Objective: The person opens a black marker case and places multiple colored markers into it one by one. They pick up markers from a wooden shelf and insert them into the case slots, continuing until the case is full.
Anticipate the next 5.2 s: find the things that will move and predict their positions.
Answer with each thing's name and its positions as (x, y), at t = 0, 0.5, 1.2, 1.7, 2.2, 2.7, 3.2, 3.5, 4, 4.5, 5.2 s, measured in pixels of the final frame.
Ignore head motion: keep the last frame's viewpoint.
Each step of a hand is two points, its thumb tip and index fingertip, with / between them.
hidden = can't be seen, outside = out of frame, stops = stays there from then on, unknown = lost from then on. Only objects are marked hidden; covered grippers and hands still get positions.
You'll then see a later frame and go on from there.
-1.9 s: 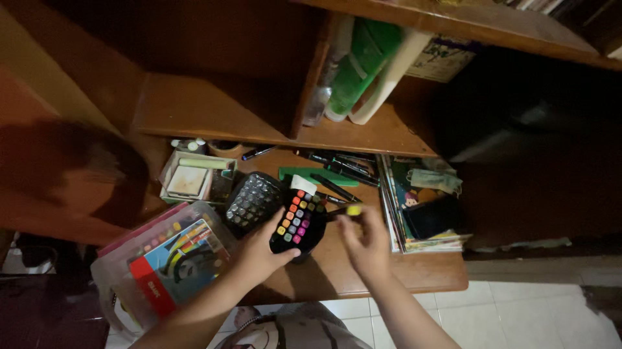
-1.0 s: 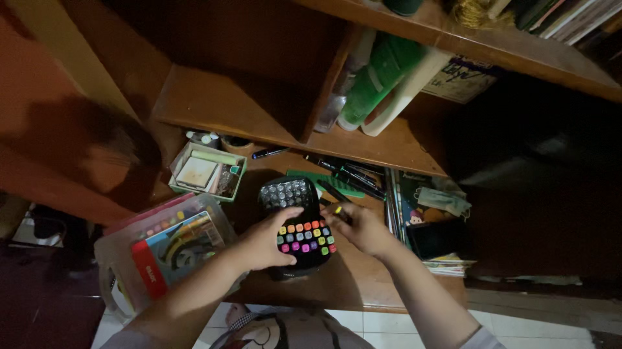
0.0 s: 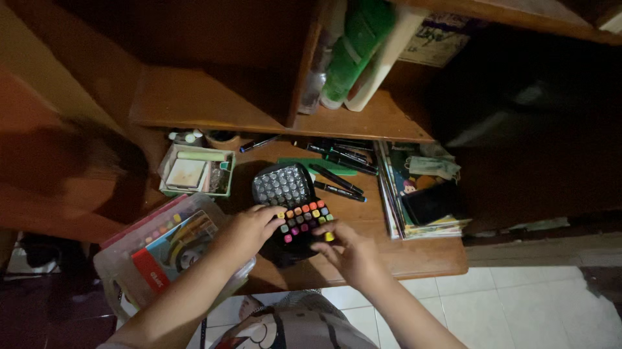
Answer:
bright yellow-capped marker: (326, 238) (310, 241) (289, 247) (287, 245) stops
golden yellow-capped marker: (281, 215) (284, 212) (264, 211) (313, 228) (306, 241) (296, 241) stops
pale yellow-capped marker: hidden hidden hidden hidden hidden hidden hidden hidden (327, 232) (315, 238) (308, 239)
left hand: (282, 222)/(283, 210) (282, 219)/(286, 206) (249, 215)/(253, 190) (299, 254)/(295, 199) (286, 252)/(276, 215) (288, 254)/(274, 206) (300, 251)/(286, 196) (300, 250)/(287, 201) stops
right hand: (315, 244)/(319, 229) (291, 258)/(290, 245) (292, 253)/(290, 235) (306, 243)/(306, 227) (296, 251)/(299, 234) (299, 252)/(296, 233) (317, 219)/(316, 212) (320, 213)/(314, 203) (335, 239)/(339, 226) (317, 247)/(317, 232) (309, 251)/(304, 235)

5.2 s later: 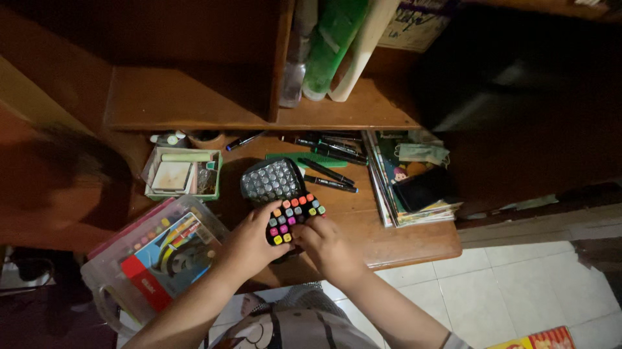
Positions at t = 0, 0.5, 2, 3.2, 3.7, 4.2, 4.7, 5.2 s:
bright yellow-capped marker: (278, 239) hidden (278, 240) (295, 236) (279, 242) (280, 244) (278, 246) (275, 242)
golden yellow-capped marker: (287, 238) (285, 241) (286, 239) (303, 232) (287, 241) (292, 237) (288, 242) (285, 237)
light blue-capped marker: (330, 184) (330, 184) (330, 184) (351, 190) (335, 248) (295, 254) (298, 247) (285, 255)
left hand: (290, 247)/(278, 201) (300, 244)/(286, 202) (297, 244)/(284, 205) (308, 239)/(305, 197) (283, 263)/(269, 200) (271, 268)/(264, 216) (277, 267)/(264, 214) (282, 265)/(262, 214)
right hand: (302, 248)/(295, 232) (316, 221)/(316, 206) (313, 241)/(307, 231) (342, 203)/(346, 194) (314, 256)/(317, 241) (285, 264)/(292, 243) (292, 260)/(297, 243) (286, 264)/(284, 249)

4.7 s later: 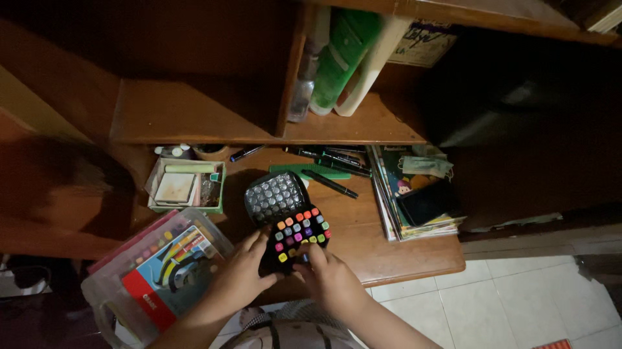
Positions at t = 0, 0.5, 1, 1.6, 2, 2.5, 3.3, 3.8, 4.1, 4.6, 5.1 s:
black marker case: (289, 224) (287, 222) (290, 216) (295, 203) (295, 203) (293, 214) stops
bright yellow-capped marker: (283, 257) (279, 252) (278, 238) (283, 228) (283, 228) (279, 236) (287, 236) (285, 243) (283, 238) stops
golden yellow-capped marker: (292, 252) (288, 246) (288, 237) (291, 231) (293, 227) (287, 234) (293, 229) (290, 238) (289, 236) stops
pale yellow-capped marker: (302, 242) (301, 241) (300, 230) (302, 224) (303, 221) (298, 227) (302, 226) (304, 232) (301, 230) stops
light blue-capped marker: (303, 258) (290, 266) (283, 247) (291, 235) (291, 235) (283, 244) (291, 244) (288, 252) hidden hidden hidden
dark blue-capped marker: (246, 152) (246, 152) (246, 152) (257, 147) (306, 147) (345, 249) (304, 246) hidden hidden hidden (294, 243)
left hand: (280, 277)/(268, 223) (285, 275)/(265, 223) (304, 260)/(269, 198) (282, 257)/(276, 222) (294, 257)/(261, 208) (281, 251)/(263, 213) (288, 264)/(271, 227) (297, 253)/(269, 207) (293, 246)/(268, 207) (293, 237)/(265, 211) (291, 241)/(276, 213)
right hand: (296, 271)/(302, 254) (290, 275)/(288, 259) (333, 211)/(334, 202) (259, 133)/(253, 122) (310, 155)/(303, 140) (334, 253)/(342, 236) (298, 255)/(300, 238) (300, 257)/(296, 241) (363, 160)/(363, 152) (366, 167)/(370, 163) (412, 196)/(410, 186)

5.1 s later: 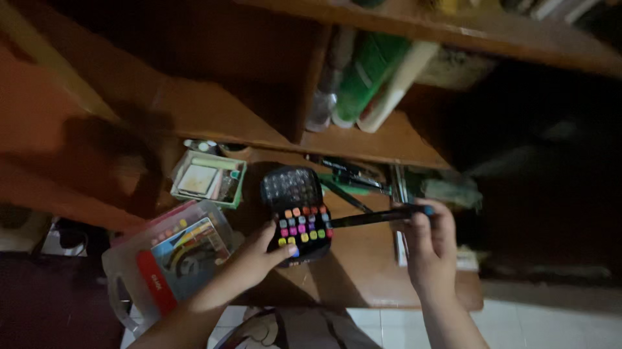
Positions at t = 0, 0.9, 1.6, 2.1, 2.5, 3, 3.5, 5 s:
teal blue-capped marker: (381, 216) (307, 252) hidden hidden hidden hidden hidden hidden
pair of green-capped markers: (363, 182) (363, 182) (353, 180) (356, 184) (359, 232) (312, 257) (313, 260) (313, 243)
left hand: (291, 250)/(282, 219) (292, 248)/(273, 216) (303, 252)/(284, 210) (306, 252)/(283, 211) (306, 248)/(289, 208) (302, 250)/(288, 209) (304, 251)/(288, 210) (303, 250)/(281, 206)
right hand: (420, 221)/(420, 209) (301, 257)/(310, 240) (367, 195)/(364, 173) (365, 197)/(371, 178) (357, 237)/(361, 231) (320, 272)/(317, 243) (315, 262)/(315, 248) (324, 244)/(329, 229)

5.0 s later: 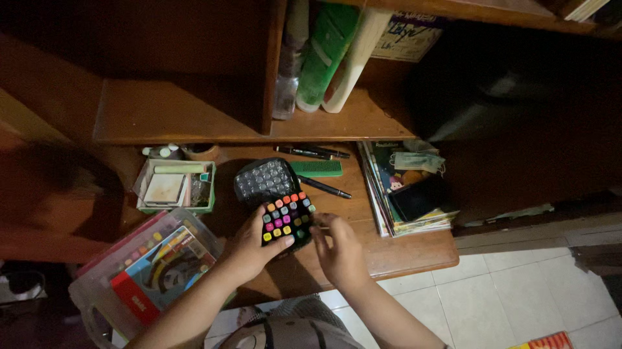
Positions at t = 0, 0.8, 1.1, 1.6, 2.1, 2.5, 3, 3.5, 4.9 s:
cream-capped marker: (302, 152) (302, 152) (302, 152) (314, 156) (334, 212) (307, 224) (312, 203) (308, 218) (340, 220)
left hand: (292, 239)/(264, 200) (284, 255)/(265, 205) (286, 252)/(267, 204) (300, 260)/(267, 201) (294, 261)/(265, 191) (295, 256)/(274, 195) (291, 252)/(277, 200) stops
right hand: (312, 229)/(316, 214) (343, 183)/(344, 167) (331, 175)/(331, 156) (334, 163)/(339, 154) (324, 225)/(321, 207) (313, 232)/(305, 216) (318, 212)/(318, 195) (314, 223)/(307, 209) (339, 214)/(337, 218)

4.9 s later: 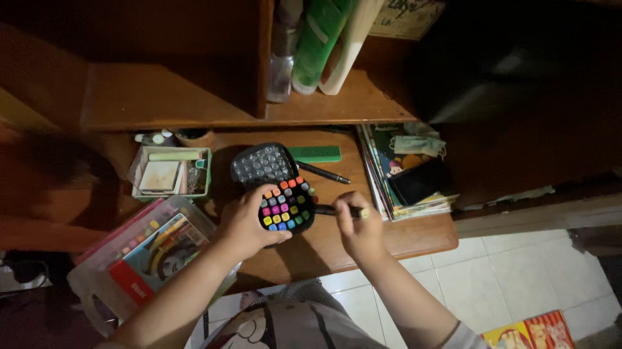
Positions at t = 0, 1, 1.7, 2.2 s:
cream-capped marker: (338, 210) (316, 210) (320, 211) (323, 212)
right hand: (337, 204)/(336, 208) (316, 220)/(319, 204) (327, 230)/(322, 212) (322, 219)/(327, 209)

